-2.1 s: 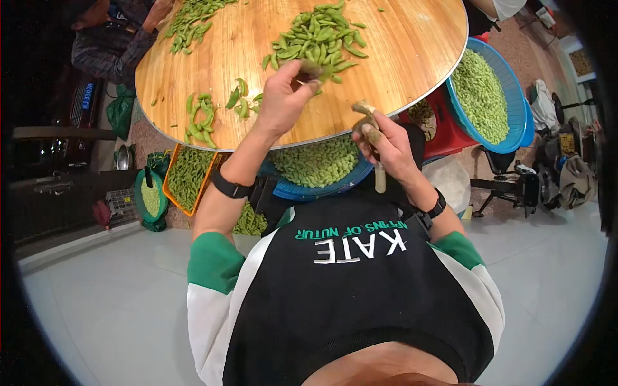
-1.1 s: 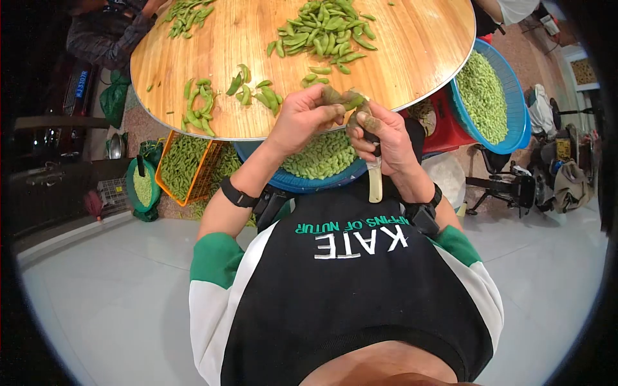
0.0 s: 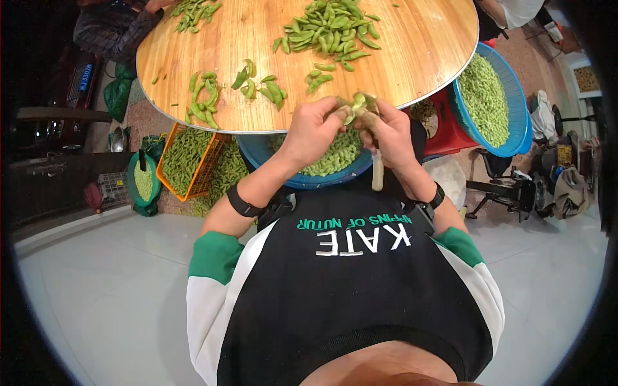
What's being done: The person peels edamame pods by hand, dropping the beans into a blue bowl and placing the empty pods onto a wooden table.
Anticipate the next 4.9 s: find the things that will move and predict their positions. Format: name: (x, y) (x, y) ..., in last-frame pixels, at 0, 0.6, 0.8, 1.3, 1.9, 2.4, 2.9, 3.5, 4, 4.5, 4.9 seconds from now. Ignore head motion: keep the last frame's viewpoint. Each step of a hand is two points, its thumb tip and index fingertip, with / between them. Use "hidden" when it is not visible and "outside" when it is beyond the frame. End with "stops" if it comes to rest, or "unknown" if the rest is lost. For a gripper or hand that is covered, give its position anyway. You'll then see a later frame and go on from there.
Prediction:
small knife with cream handle: (377, 156) (375, 157) (370, 161) (376, 157) (365, 149) (373, 161) (372, 157) (364, 163) (368, 161) (368, 164) (369, 169)
green edamame pod: (355, 108) (344, 136) (336, 141) (348, 144) hidden hidden hidden hidden hidden hidden hidden
green edamame pod: hidden hidden hidden hidden hidden hidden (328, 75) (338, 104) (343, 110) (342, 116) (343, 120)
left hand: (345, 111)/(349, 114) (333, 143)/(331, 148) (333, 152)/(333, 150) (333, 158)/(338, 146) (298, 90)/(293, 86) (305, 69)/(301, 68) (326, 75)/(325, 73) (336, 100)/(339, 98) (341, 115)/(344, 110) (340, 118)/(344, 119) (342, 125)/(339, 125)
right hand: (362, 114)/(354, 102) (351, 131)/(353, 118) (346, 136)/(345, 124) (358, 132)/(356, 121) (340, 149)/(335, 137) (358, 138)/(344, 124) (359, 117)/(345, 101) (347, 122)/(341, 126) (354, 123)/(342, 103) (354, 128)/(342, 128) (357, 130)/(340, 121)

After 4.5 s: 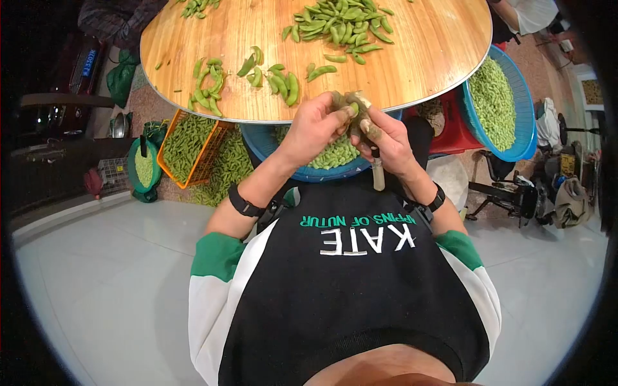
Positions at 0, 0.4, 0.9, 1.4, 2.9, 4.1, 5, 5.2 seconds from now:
small knife with cream handle: (377, 160) (377, 166) (381, 168) (382, 169) (378, 148) (380, 154) (381, 161) (381, 160)
green edamame pod: (352, 110) (353, 114) (352, 113) (356, 119) (349, 127) hidden hidden hidden
green edamame pod: (323, 70) (323, 70) (323, 70) (323, 70) (323, 70) (323, 70) (354, 99) (353, 100)
left hand: (350, 112)/(353, 112) (352, 119)/(348, 118) (346, 119)/(343, 113) (349, 120)/(354, 123) (342, 136)/(337, 130) (296, 86)/(301, 80) (344, 104)/(342, 108) (343, 103)/(342, 106)
right hand: (364, 123)/(351, 121) (367, 125)/(349, 115) (369, 127)/(349, 108) (368, 127)/(350, 121) (356, 128)/(357, 118) (359, 136)/(348, 130) (374, 109)/(352, 93) (372, 112)/(350, 95)

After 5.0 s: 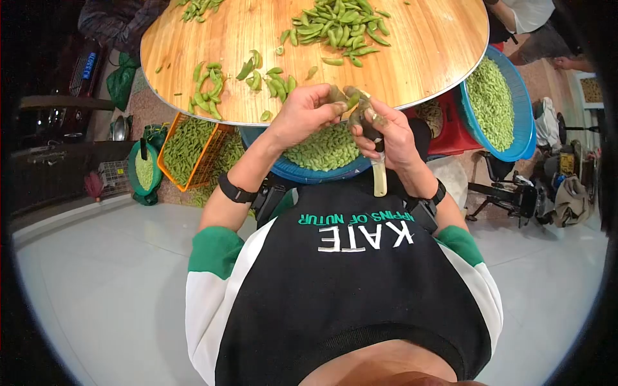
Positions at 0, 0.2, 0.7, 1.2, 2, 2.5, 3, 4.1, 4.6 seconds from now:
small knife with cream handle: (379, 162) (378, 162) (381, 167) (379, 169) (382, 144) hidden hidden (374, 155) (378, 162)
green edamame pod: (351, 101) (350, 102) (350, 110) (347, 107) (350, 113) (348, 123) (343, 127) (340, 135) (346, 145)
left hand: (342, 106)/(339, 110) (340, 105)/(339, 108) (337, 103)/(348, 105) (337, 118)/(338, 108) (338, 116)/(338, 111) (340, 127)/(339, 124) (339, 130)/(336, 129) (341, 144)/(343, 140) (344, 149)/(348, 134)
right hand: (371, 111)/(349, 96) (369, 113)/(347, 98) (368, 118)/(348, 103) (369, 116)/(345, 99) (355, 121)/(363, 101) (353, 128)/(361, 115) (349, 130)/(354, 116) (350, 136)/(354, 129) (352, 138)/(355, 133)

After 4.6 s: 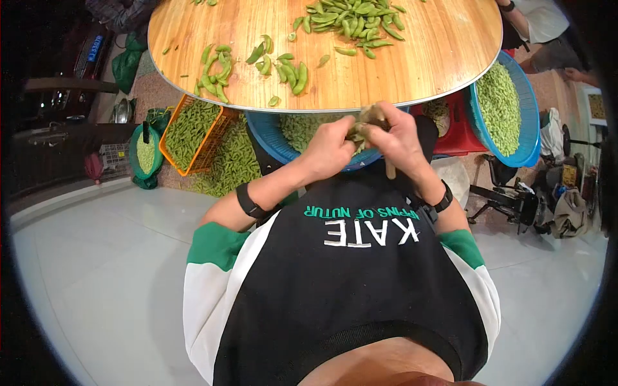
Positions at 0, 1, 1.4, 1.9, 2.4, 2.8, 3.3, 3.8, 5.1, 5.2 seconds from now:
small knife with cream handle: (387, 154) (379, 159) (390, 146) (388, 141) (382, 143) (395, 148) (396, 153) (391, 149) (391, 127) (389, 128)
green edamame pod: (345, 50) (347, 50) (346, 57) (374, 93) hidden hidden hidden hidden hidden hidden
green edamame pod: hidden hidden hidden hidden hidden (384, 73) (382, 86) (372, 93) hidden hidden
left hand: (352, 140)/(357, 125) (341, 51)/(343, 49) (336, 61)/(340, 56) (358, 93)/(366, 87) (363, 59)/(376, 56) (378, 78)/(378, 76) (374, 88)/(377, 86) (369, 92)/(367, 92) (272, 34)/(275, 26) (331, 36)/(329, 32)
right hand: (362, 129)/(365, 124) (370, 116)/(353, 116) (387, 98)/(373, 86) (380, 96)/(375, 92) (363, 139)/(356, 124) (397, 98)/(387, 88) (387, 106)/(377, 105) (383, 107)/(368, 88) (396, 84)/(382, 70) (394, 81)/(382, 69)

